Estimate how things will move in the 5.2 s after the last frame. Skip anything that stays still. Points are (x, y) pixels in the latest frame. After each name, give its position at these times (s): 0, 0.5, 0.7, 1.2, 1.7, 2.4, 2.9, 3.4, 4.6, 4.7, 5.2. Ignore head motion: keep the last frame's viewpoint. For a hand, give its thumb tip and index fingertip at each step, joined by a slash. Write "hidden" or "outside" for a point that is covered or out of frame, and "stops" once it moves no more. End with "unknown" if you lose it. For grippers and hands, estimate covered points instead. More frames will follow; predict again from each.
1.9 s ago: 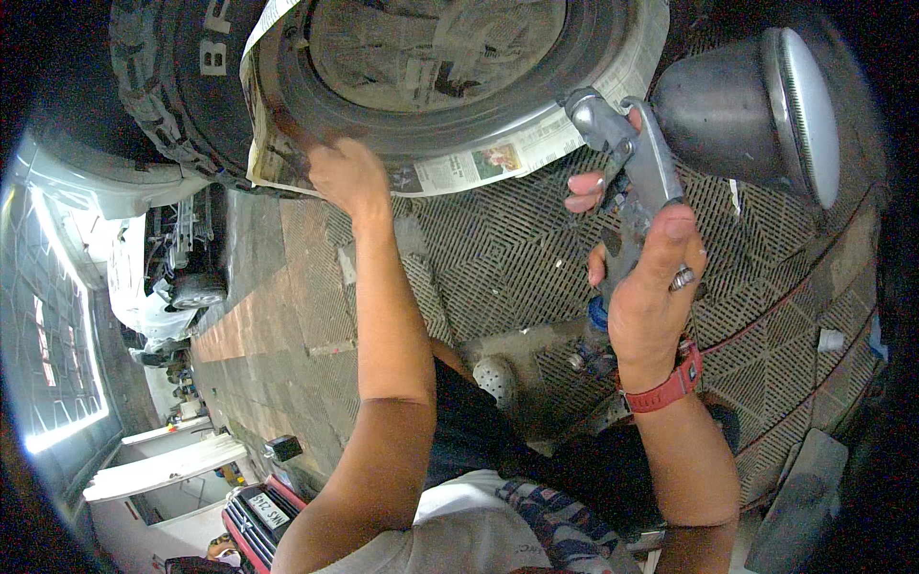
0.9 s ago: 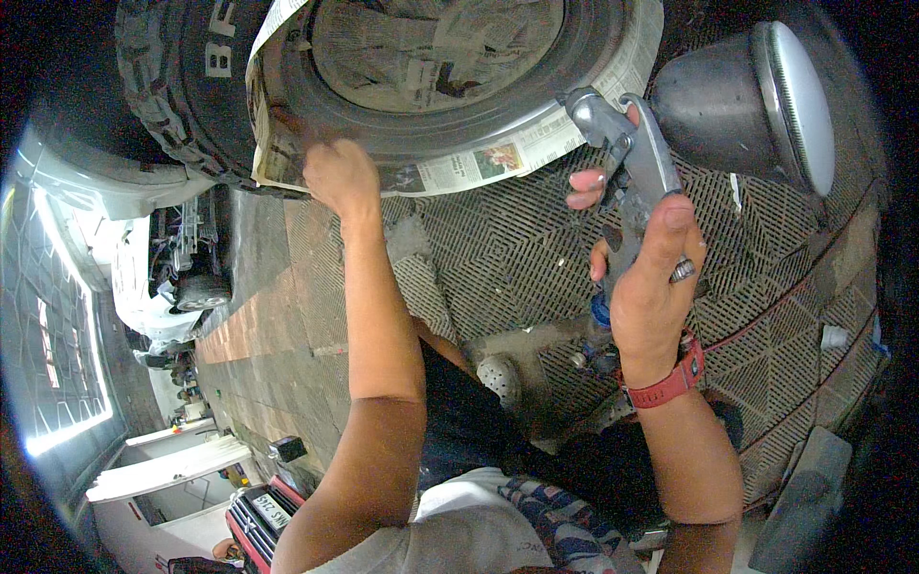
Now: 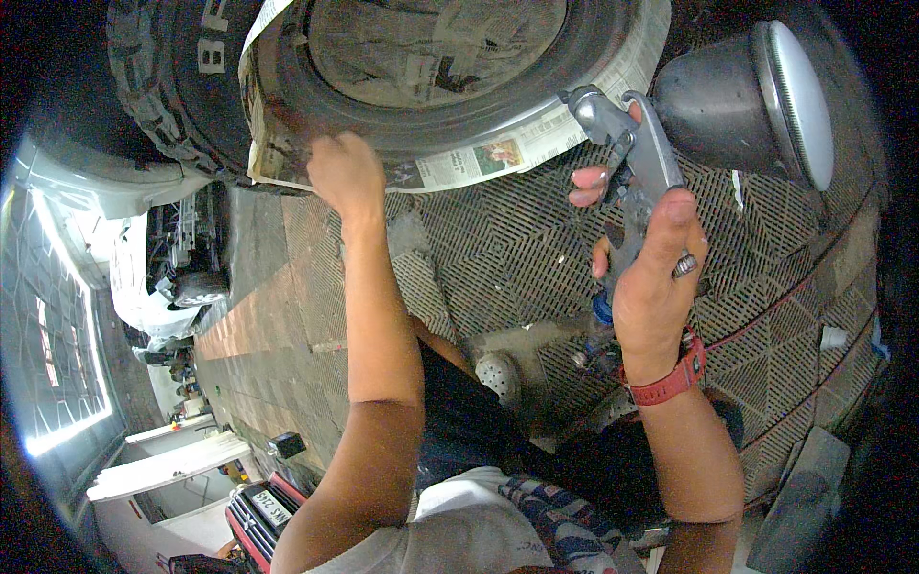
metal paint spray gun with cup: (658, 148) (654, 153) (654, 153) (652, 149) (650, 151) (653, 156) (634, 158) (639, 160) (430, 133) (437, 139) (486, 131)
left hand: (341, 134)/(337, 147) (354, 96)/(352, 114) (359, 124)/(353, 138) (340, 128)/(335, 142) (372, 105)/(361, 120) (365, 55)/(351, 49) (307, 27)/(316, 17) (320, 0)/outside (314, 59)/(317, 64) (316, 73)/(321, 80) (295, 93)/(289, 80)
right hand: (683, 180)/(624, 127) (677, 190)/(619, 132) (676, 190)/(619, 132) (674, 183)/(620, 131) (671, 180)/(617, 133) (671, 192)/(618, 134) (635, 190)/(608, 130) (657, 197)/(607, 140) (435, 221)/(407, 110) (437, 233)/(408, 116) (456, 225)/(449, 132)

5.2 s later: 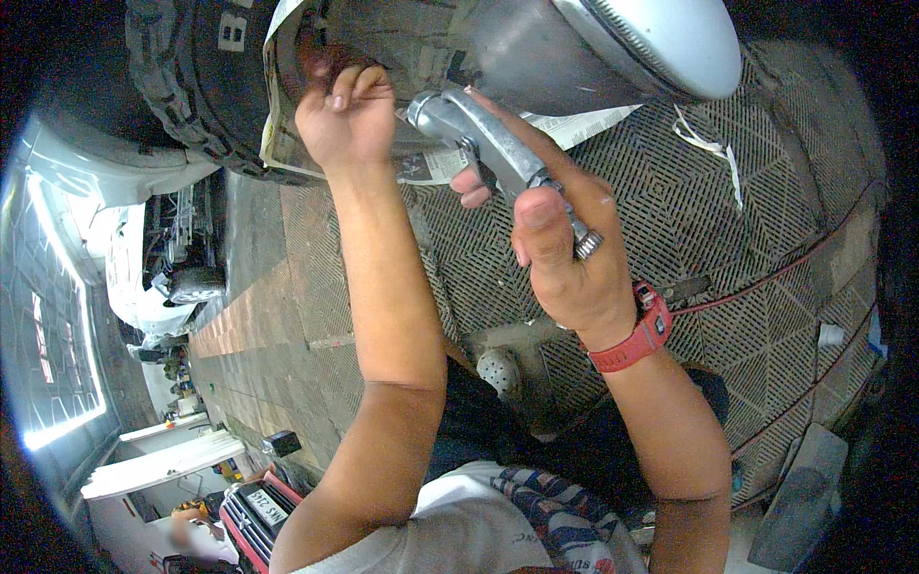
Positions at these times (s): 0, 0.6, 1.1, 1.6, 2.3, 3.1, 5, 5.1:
metal paint spray gun with cup: (520, 112) (545, 118) (531, 126) (524, 142) (548, 135) (534, 168) (544, 172) (544, 172)
left hand: (310, 78)/(306, 64) (342, 124)/(341, 115) (349, 79)/(343, 96) (404, 124)/(400, 124) (436, 145)/(418, 156) (426, 123)/(409, 143) (440, 135)/(425, 146) (438, 135)/(422, 145)
right hand: (492, 199)/(479, 114) (523, 192)/(501, 120) (500, 213)/(491, 125) (539, 229)/(493, 131) (530, 201)/(509, 138) (521, 207)/(512, 181) (538, 211)/(524, 182) (538, 210)/(524, 182)

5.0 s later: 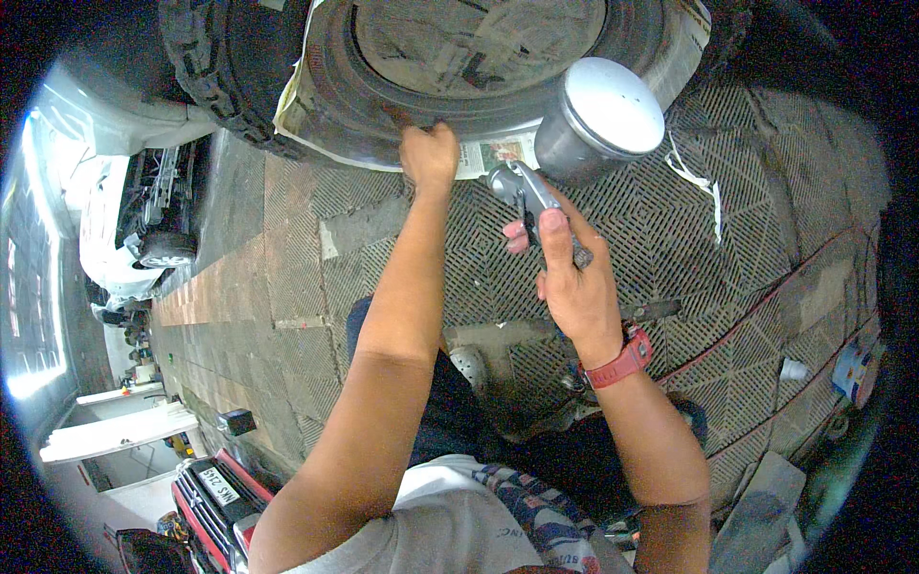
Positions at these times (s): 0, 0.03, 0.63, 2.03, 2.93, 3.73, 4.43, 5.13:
metal paint spray gun with cup: (549, 175) (549, 175) (543, 173) (548, 173) (547, 172) (609, 163) (598, 173) (612, 174)
left hand: (441, 126)/(424, 134) (439, 125)/(421, 133) (441, 118)/(409, 111) (447, 114)/(433, 120) (442, 115)/(432, 122) (573, 281)/(584, 281) (568, 267)/(578, 251) (545, 174)/(544, 126)
right hand: (540, 210)/(526, 182) (540, 209)/(526, 181) (542, 201)/(523, 180) (549, 201)/(528, 181) (550, 200)/(528, 181) (593, 176)/(597, 158) (594, 179)/(586, 175) (612, 184)/(588, 183)

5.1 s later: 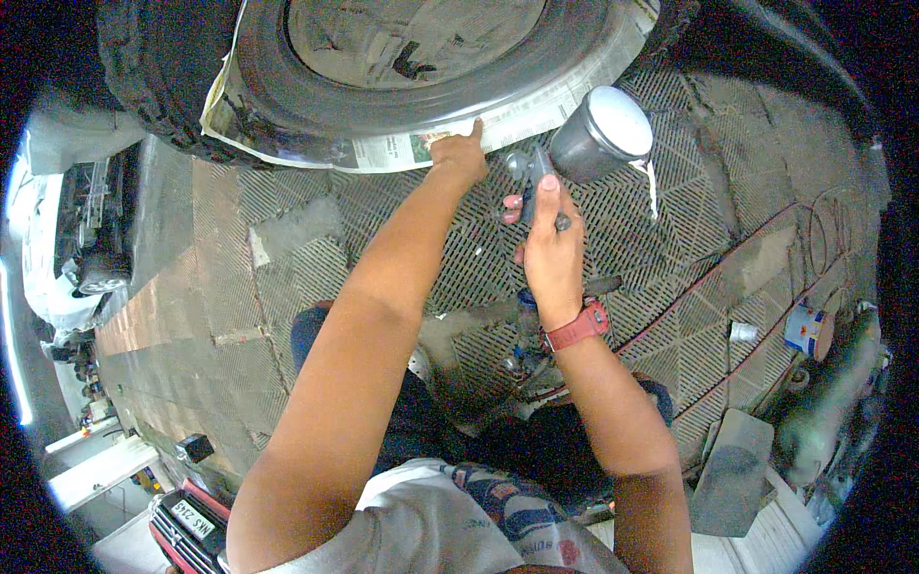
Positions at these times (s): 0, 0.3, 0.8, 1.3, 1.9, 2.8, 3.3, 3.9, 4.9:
metal paint spray gun with cup: (550, 164) (500, 150) (384, 151) (559, 150) (504, 163) (517, 158) (526, 156) (467, 159) (442, 141)
left hand: (476, 167)/(474, 119) (462, 181)/(459, 169) (410, 262)/(418, 254) (524, 271)/(534, 267) (502, 273)/(510, 272) (511, 266)/(517, 262) (517, 268)/(521, 267) (446, 274)/(444, 256) (452, 282)/(448, 269)
right hand: (551, 175)/(525, 174) (505, 158)/(476, 150) (377, 173)/(372, 145) (567, 155)/(523, 170) (504, 171)/(485, 191) (512, 164)/(499, 175) (526, 161)/(508, 178) (467, 156)/(448, 171) (451, 132)/(422, 157)

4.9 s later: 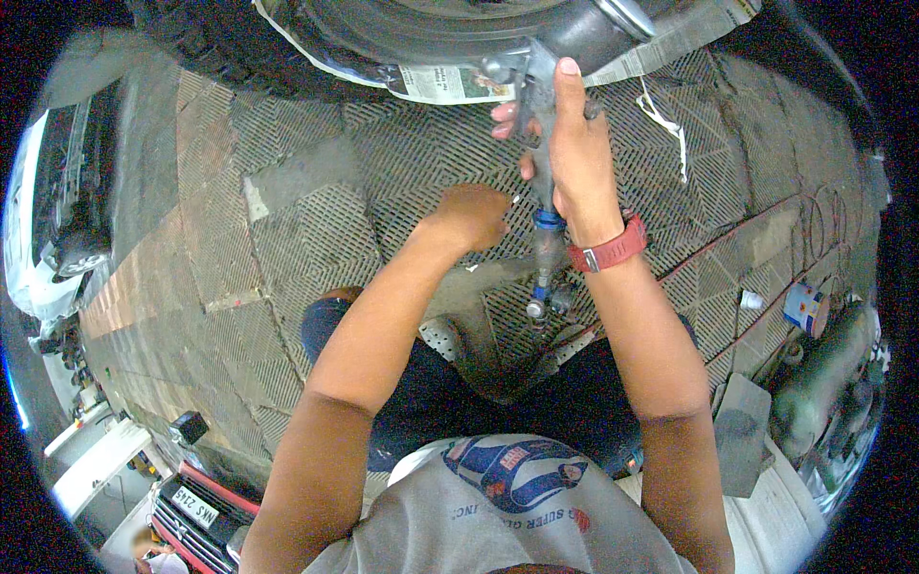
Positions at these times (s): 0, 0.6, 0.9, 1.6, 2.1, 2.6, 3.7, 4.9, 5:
metal paint spray gun with cup: (546, 69) (523, 82) (531, 98) (570, 58) (527, 56) (504, 69) (593, 11) (752, 72) (750, 67)
left hand: (502, 230)/(495, 216) (500, 227)/(493, 206) (505, 227)/(495, 210) (490, 226)/(490, 211) (530, 199)/(527, 186) (463, 219)/(453, 197) (482, 286)/(472, 261) (497, 346)/(492, 310) (498, 349)/(492, 311)
right hand: (567, 60)/(510, 84) (537, 80)/(494, 103) (538, 93)/(508, 111) (563, 107)/(513, 22) (538, 74)/(479, 59) (513, 92)/(457, 61) (613, 51)/outside (793, 109)/(728, 24) (795, 112)/(703, 23)

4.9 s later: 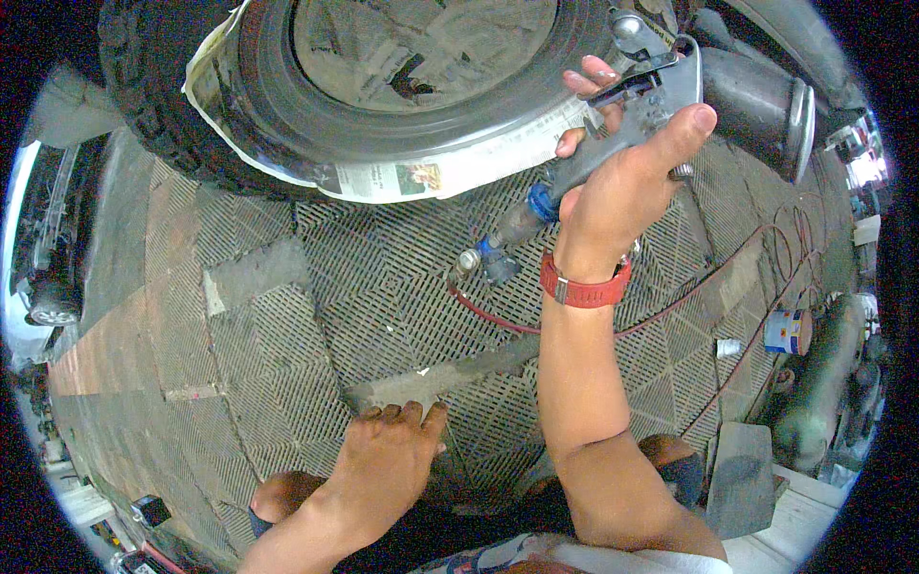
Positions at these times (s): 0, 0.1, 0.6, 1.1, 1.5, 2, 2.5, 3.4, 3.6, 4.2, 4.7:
metal paint spray gun with cup: (669, 95) (665, 89) (620, 64) (679, 114) (690, 128) (635, 159) (671, 130) (639, 98) (598, 66) (642, 96) (478, 45)
left hand: (441, 449)/(433, 412) (442, 452)/(432, 414) (439, 442)/(429, 407) (441, 438)/(434, 401) (443, 427)/(437, 389) (446, 413)/(441, 378) (449, 405)/(442, 375) (450, 407)/(439, 380) (444, 409)/(439, 376) (441, 404)/(438, 374) (436, 397)/(429, 370)
right hand: (719, 112)/(639, 55) (722, 117)/(610, 61) (676, 92)/(532, 59) (715, 131)/(645, 89) (731, 145)/(656, 93) (662, 162)/(607, 140) (701, 140)/(637, 104) (667, 109)/(595, 84) (627, 61)/(548, 42) (667, 106)/(603, 79) (489, 66)/(442, 36)

